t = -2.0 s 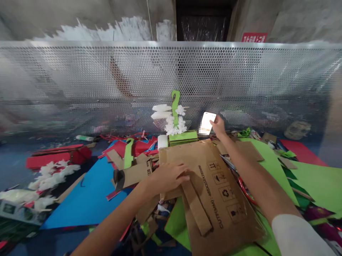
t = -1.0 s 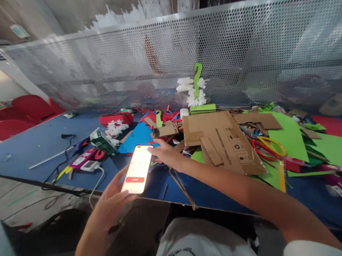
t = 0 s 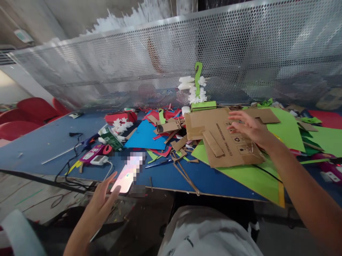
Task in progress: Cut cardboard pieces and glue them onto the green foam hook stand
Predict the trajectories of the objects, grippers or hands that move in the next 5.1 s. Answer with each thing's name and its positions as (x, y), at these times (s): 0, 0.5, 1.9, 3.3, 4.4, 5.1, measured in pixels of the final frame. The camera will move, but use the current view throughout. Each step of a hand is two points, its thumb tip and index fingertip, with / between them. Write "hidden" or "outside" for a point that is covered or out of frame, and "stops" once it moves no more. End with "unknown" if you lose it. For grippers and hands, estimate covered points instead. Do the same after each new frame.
short cardboard strip: (213, 144) (213, 144) (213, 144) (213, 142) (214, 135) (214, 135)
left hand: (119, 186)/(117, 172) (124, 185)/(122, 170) (124, 171)/(126, 163) (116, 162)/(124, 154) (114, 166)/(122, 158) (116, 167)/(123, 158)
right hand: (231, 122)/(227, 115) (230, 122)/(228, 115) (228, 126)/(226, 121) (213, 148)/(209, 138) (215, 138)/(216, 139) (216, 137)/(215, 139)

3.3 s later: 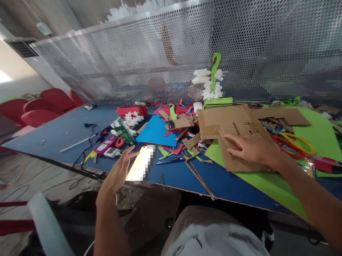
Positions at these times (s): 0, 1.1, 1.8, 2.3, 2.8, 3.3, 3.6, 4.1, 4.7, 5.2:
short cardboard strip: (229, 143) (232, 135) (232, 135) (234, 127) (236, 123) stops
left hand: (128, 156)/(136, 148) (127, 160)/(135, 153) (129, 162)/(135, 152) (114, 179)/(124, 175) (112, 190)/(127, 184) (124, 182)/(134, 174) (124, 182)/(133, 175) (123, 185)/(132, 180) (125, 179)/(130, 166) (119, 188)/(129, 177)
right hand: (229, 149)/(224, 138) (234, 139)/(233, 140) (234, 138)/(233, 139) (235, 136)/(233, 131) (234, 137)/(233, 124) stops

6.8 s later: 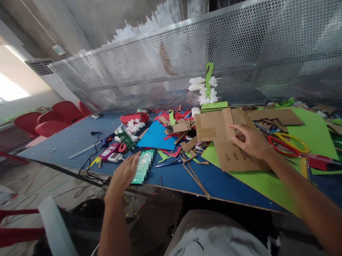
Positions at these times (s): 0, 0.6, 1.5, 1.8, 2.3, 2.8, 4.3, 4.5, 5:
short cardboard strip: (229, 124) (228, 126) (228, 133) (229, 132) (228, 132) stops
left hand: (138, 157)/(141, 153) (138, 154)/(142, 152) (144, 156)/(149, 152) (141, 155)/(145, 149) (118, 182)/(128, 176) (119, 184)/(128, 178) (120, 184)/(128, 177) (125, 182)/(132, 174) (130, 183)/(137, 173)

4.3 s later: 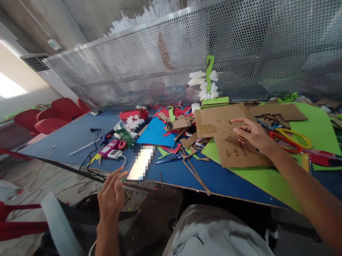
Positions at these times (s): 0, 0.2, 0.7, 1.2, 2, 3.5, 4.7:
short cardboard strip: (227, 127) (226, 128) (226, 128) (226, 127) (226, 127) (237, 125) (245, 118)
left hand: (120, 180)/(128, 173) (125, 179)/(132, 170) (130, 179)/(137, 169) (127, 184)/(138, 174) (127, 168)/(134, 159) unknown
right hand: (232, 129)/(230, 123) (232, 129)/(230, 123) (233, 129)/(230, 123) (233, 130)/(230, 123) (232, 130)/(229, 124) (238, 124)/(238, 127) (244, 119)/(242, 126)

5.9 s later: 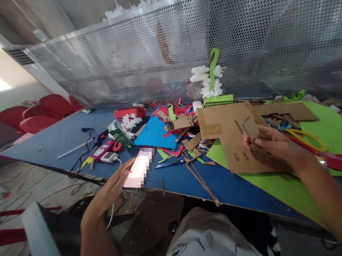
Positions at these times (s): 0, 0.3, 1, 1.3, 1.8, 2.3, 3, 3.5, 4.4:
short cardboard strip: (254, 137) (259, 131) (262, 126) (262, 126) (260, 126) (259, 127) stops
left hand: (129, 171)/(135, 160) (130, 170)/(136, 160) (133, 174)/(139, 160) (137, 176)/(144, 163) (132, 169)/(137, 156) (137, 160)/(142, 151) (131, 172)/(132, 157) (133, 180)/(132, 160) (125, 183)/(133, 174)
right hand: (252, 141)/(249, 140) (255, 138)/(254, 135) (268, 117)/(251, 132) (267, 117)/(250, 132) (265, 118)/(248, 132) (264, 119)/(248, 132) (264, 119)/(248, 132) (263, 119)/(248, 133) (262, 120)/(244, 129)

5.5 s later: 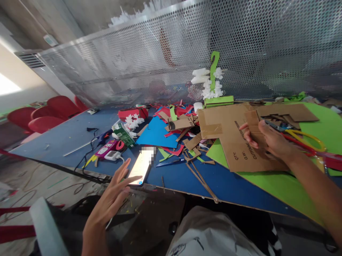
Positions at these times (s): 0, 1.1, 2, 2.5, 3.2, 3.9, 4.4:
short cardboard strip: (255, 128) (270, 130) (268, 131) (266, 132) (265, 133) stops
left hand: (130, 186)/(141, 176) (125, 179)/(132, 168) (125, 182)/(133, 172) (123, 186)/(134, 184) (122, 184)/(132, 176) (139, 159)/(143, 151) (132, 161)/(135, 151)
right hand: (258, 121)/(242, 130) (270, 118)/(263, 116) (271, 110)/(257, 117) (269, 111)/(254, 120) (267, 112)/(253, 120) (267, 113)/(255, 124) (267, 114)/(255, 123)

